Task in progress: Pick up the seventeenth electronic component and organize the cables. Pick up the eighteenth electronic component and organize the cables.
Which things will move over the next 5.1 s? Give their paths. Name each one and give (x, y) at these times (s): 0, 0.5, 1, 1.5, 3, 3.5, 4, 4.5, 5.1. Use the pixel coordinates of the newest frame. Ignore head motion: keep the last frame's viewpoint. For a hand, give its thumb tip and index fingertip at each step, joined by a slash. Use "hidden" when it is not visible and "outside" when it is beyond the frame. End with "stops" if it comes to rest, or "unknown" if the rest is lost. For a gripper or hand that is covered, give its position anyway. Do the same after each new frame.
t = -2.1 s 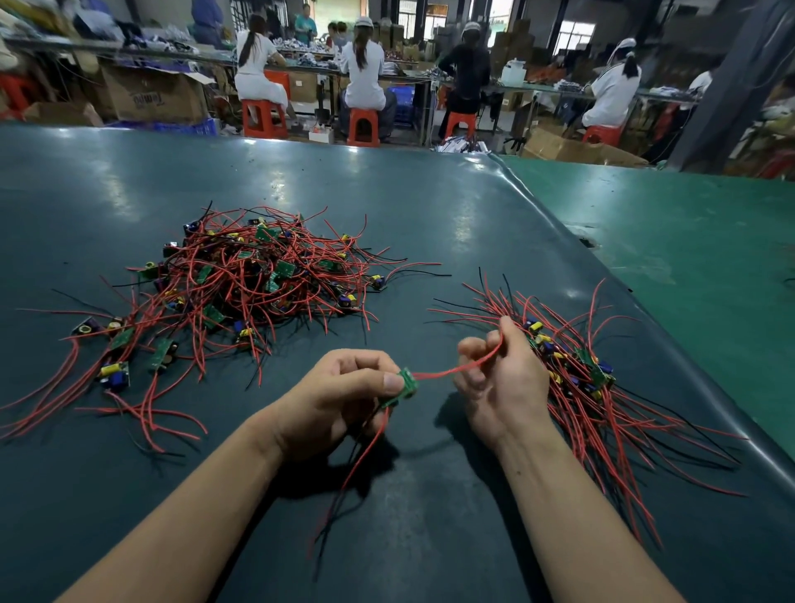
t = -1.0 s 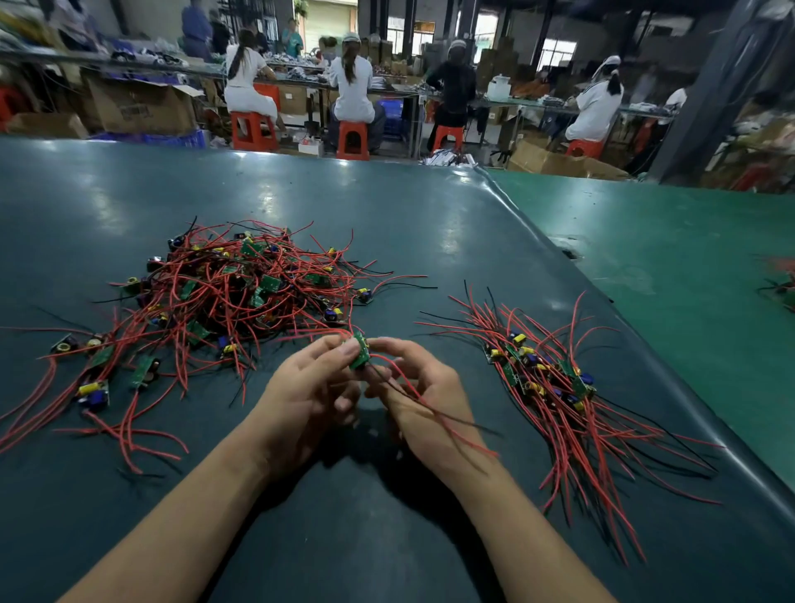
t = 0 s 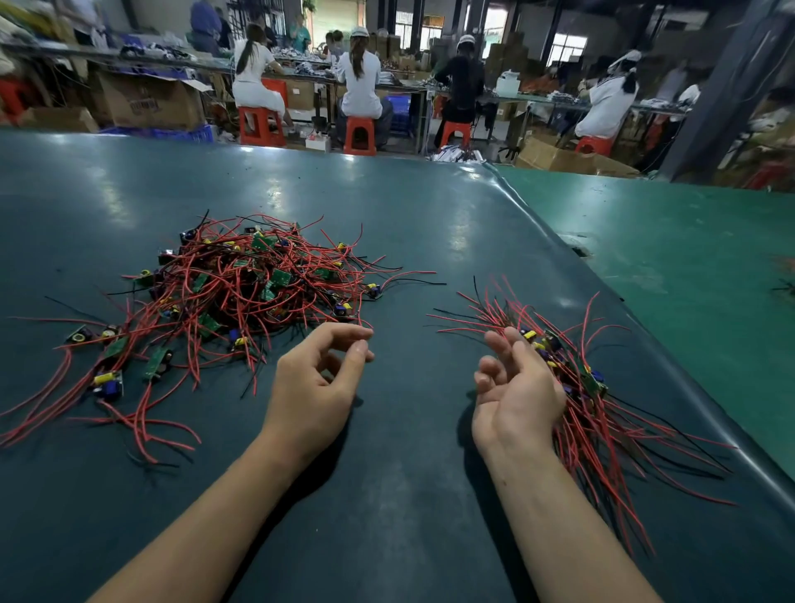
small green circuit board with red and black wires: hidden hidden hidden hidden (316, 342) (383, 349) (403, 335) (394, 347) (385, 350)
left hand: (362, 345)/(370, 336) (285, 329)/(259, 301) (264, 313)/(268, 306) (258, 304)/(234, 286) (412, 374)/(427, 359) (412, 391)/(396, 388) (370, 334)/(366, 363) (391, 353)/(389, 345) (379, 349)/(375, 343)
right hand: (508, 342)/(504, 331) (450, 341)/(440, 340) (435, 347)/(424, 348) (436, 347)/(424, 348) (391, 373)/(381, 328) (432, 330)/(426, 336) (450, 325)/(443, 330) (401, 346)/(399, 345) (420, 339)/(412, 326)

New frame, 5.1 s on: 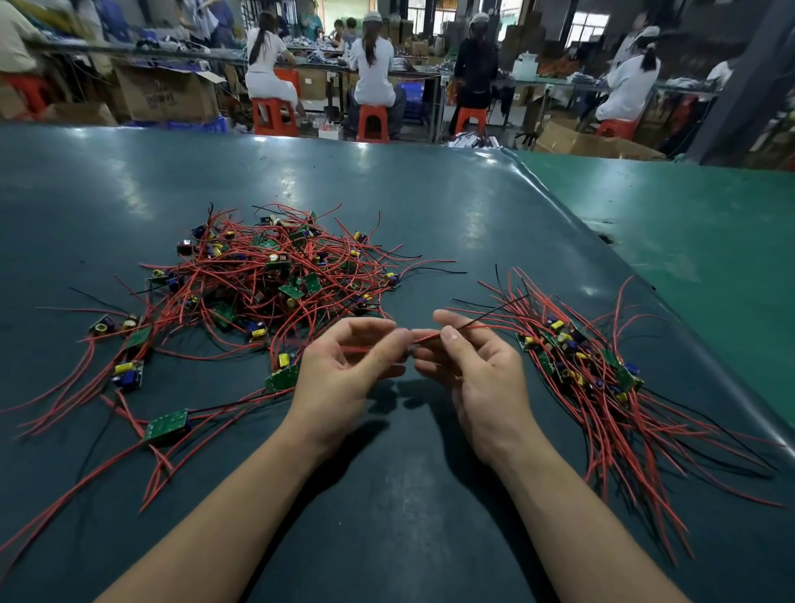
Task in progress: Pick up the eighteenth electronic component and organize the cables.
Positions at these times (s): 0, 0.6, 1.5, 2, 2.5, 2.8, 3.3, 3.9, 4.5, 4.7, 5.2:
small green circuit board with red and black wires: (407, 341) (403, 344) (361, 316) (380, 330) (350, 309) (341, 332) (411, 375) (414, 363) (411, 342) (484, 300) (600, 344)
left hand: (402, 339)/(397, 333) (419, 361)/(409, 341) (372, 324)/(371, 313) (391, 342)/(391, 332) (344, 292)/(361, 304) (341, 291)/(348, 318) (416, 340)/(427, 379) (442, 368)/(428, 388) (408, 335)/(420, 349) (394, 325)/(410, 337) (356, 322)/(352, 316)
right hand: (443, 329)/(435, 315) (423, 340)/(415, 344) (471, 310)/(451, 320) (475, 317)/(468, 321) (450, 330)/(435, 353) (415, 342)/(470, 403) (422, 357)/(412, 357) (428, 347)/(415, 354) (413, 361)/(402, 362) (476, 311)/(479, 325) (556, 325)/(527, 325)

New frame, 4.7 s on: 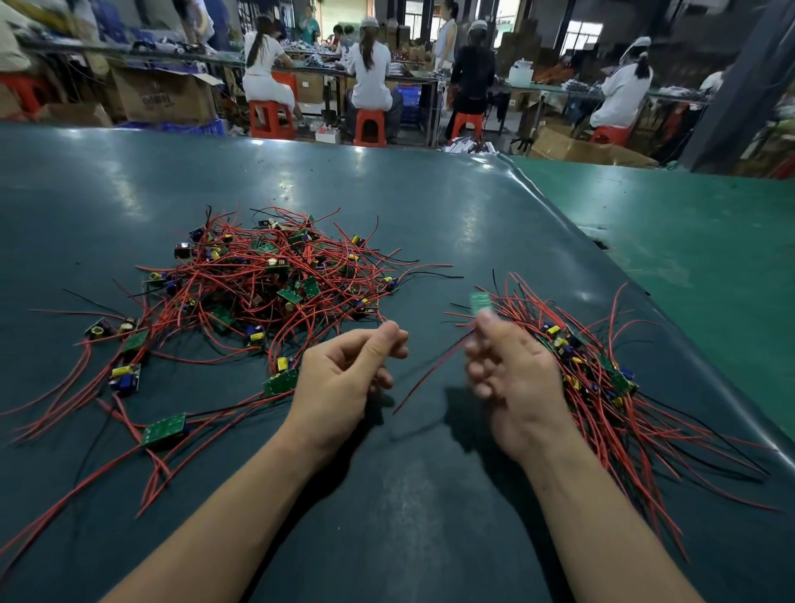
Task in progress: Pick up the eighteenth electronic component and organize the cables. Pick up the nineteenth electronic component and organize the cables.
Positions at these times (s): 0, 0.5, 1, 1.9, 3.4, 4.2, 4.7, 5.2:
small green circuit board with red and black wires: (482, 305) (594, 349) stops
small green circuit board with red and black wires: (281, 379) hidden hidden (421, 332) (413, 338) (417, 359) (391, 353) (368, 338)
left hand: (393, 329)/(409, 341) (354, 326)/(351, 320) (321, 330)/(320, 318) (426, 366)/(407, 402) (408, 357)/(402, 337) (412, 359)/(409, 368) (382, 351)/(378, 368) (363, 335)/(365, 343)
right hand: (474, 315)/(477, 330) (552, 329)/(524, 330) (490, 318)/(465, 339) (451, 327)/(438, 322) (434, 334)/(434, 347) (434, 345)/(439, 340) (481, 321)/(476, 327) (480, 322)/(462, 335)

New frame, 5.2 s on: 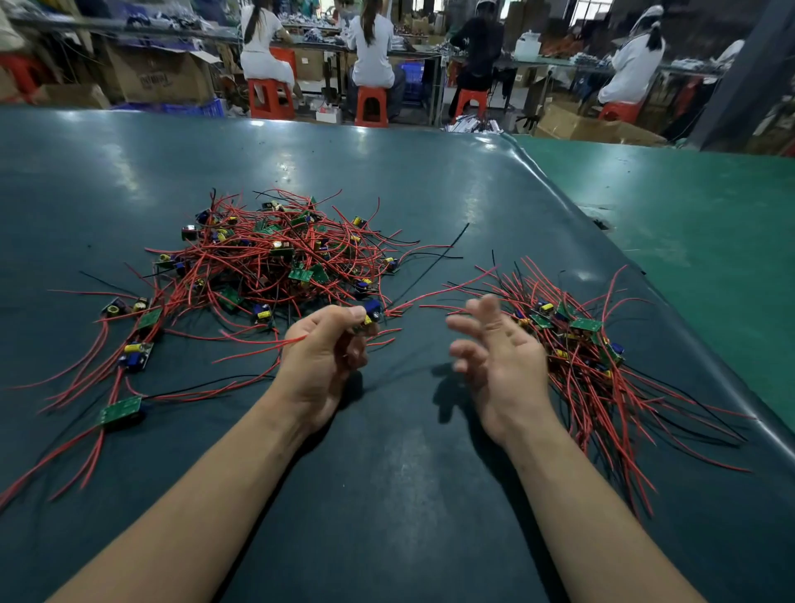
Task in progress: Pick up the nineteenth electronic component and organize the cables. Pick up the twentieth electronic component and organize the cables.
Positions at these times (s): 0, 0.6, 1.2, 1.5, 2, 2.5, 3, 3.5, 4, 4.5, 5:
small green circuit board with red and black wires: (368, 313) (385, 336) (348, 330) (407, 328) (417, 360) (404, 374) (405, 339) (574, 305) stops
small green circuit board with red and black wires: (308, 327) (308, 327) (308, 327) (308, 327) (308, 327) (308, 327) (308, 327) (326, 318) (344, 310) (363, 301) (398, 321)
left hand: (364, 313)/(366, 320) (379, 335)/(368, 349) (345, 307)/(340, 321) (388, 337)/(398, 312) (416, 375)/(401, 375) (401, 391)/(376, 382) (406, 347)/(406, 367) (341, 307)/(344, 320) (320, 300)/(310, 280) (367, 313)/(361, 305) (384, 325)/(392, 305)
right hand: (476, 300)/(458, 312) (494, 305)/(480, 312) (488, 315)/(472, 331) (436, 323)/(415, 335) (420, 334)/(410, 344) (463, 303)/(453, 317) (394, 363)/(378, 340) (527, 314)/(539, 304) (448, 323)/(441, 334) (366, 358)/(372, 327) (439, 310)/(429, 313)

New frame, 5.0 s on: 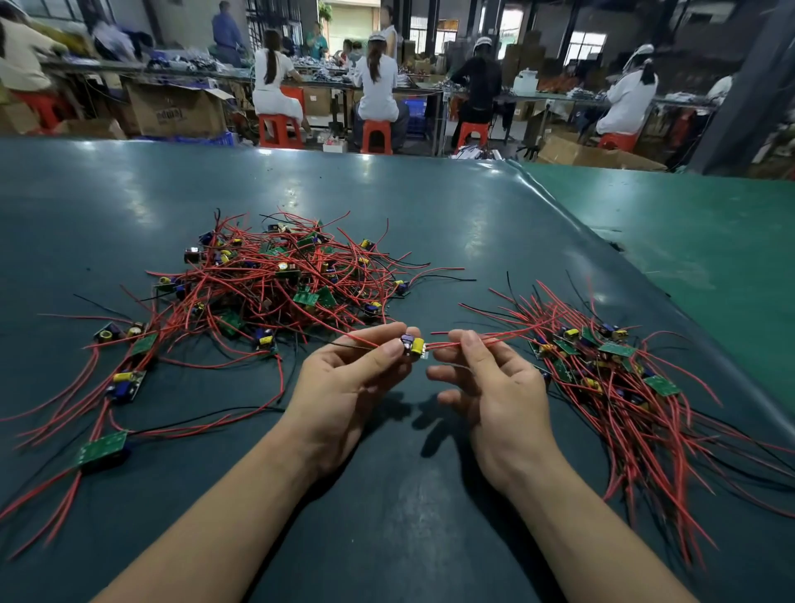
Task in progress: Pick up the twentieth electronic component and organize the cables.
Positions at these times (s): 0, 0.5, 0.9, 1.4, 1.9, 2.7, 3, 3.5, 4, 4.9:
small green circuit board with red and black wires: (414, 346) (405, 339) (430, 374) (432, 381) (406, 392) (390, 363) (399, 385) (399, 338) (416, 337) (413, 356)
left hand: (398, 350)/(406, 328) (405, 347)/(401, 324) (435, 375)/(449, 350) (432, 370)/(436, 375) (424, 384)/(402, 377) (403, 354)/(403, 356) (417, 374)/(399, 376) (391, 336)/(421, 322) (416, 357)/(416, 340) (414, 367)/(384, 374)
right hand: (457, 334)/(446, 337) (422, 341)/(422, 344) (436, 340)/(410, 339) (430, 346)/(429, 355) (459, 319)/(444, 327) (436, 326)/(409, 348) (436, 336)/(422, 344) (464, 320)/(466, 297) (432, 337)/(421, 333) (520, 300)/(512, 312)

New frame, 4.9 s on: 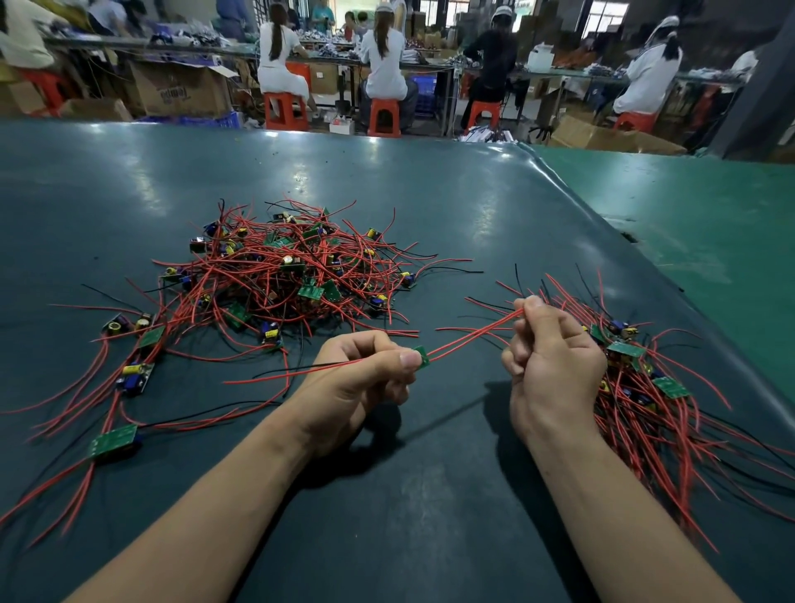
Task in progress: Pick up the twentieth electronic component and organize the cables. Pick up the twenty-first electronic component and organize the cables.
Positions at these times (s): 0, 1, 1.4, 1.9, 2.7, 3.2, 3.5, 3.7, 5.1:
small green circuit board with red and black wires: (419, 358) (382, 330) (411, 350) (509, 307) hidden hidden hidden hidden hidden
small green circuit board with red and black wires: (134, 378) (134, 378) (134, 378) (134, 378) (134, 378) (191, 355) (225, 342) (248, 333) (420, 367)
left hand: (419, 368)/(389, 375) (387, 339)/(368, 350) (410, 351)/(432, 350) (395, 328)/(423, 361) (337, 349)/(331, 356) (171, 358)/(115, 339) (240, 343)/(223, 325) (257, 326)/(248, 300) (427, 358)/(426, 363)
right hand: (529, 298)/(520, 311) (565, 296)/(541, 302) (411, 364)/(409, 339) (502, 320)/(516, 307) (483, 338)/(480, 349) (477, 343)/(473, 352) (575, 320)/(564, 324) (551, 316)/(537, 324) (462, 333)/(444, 335)

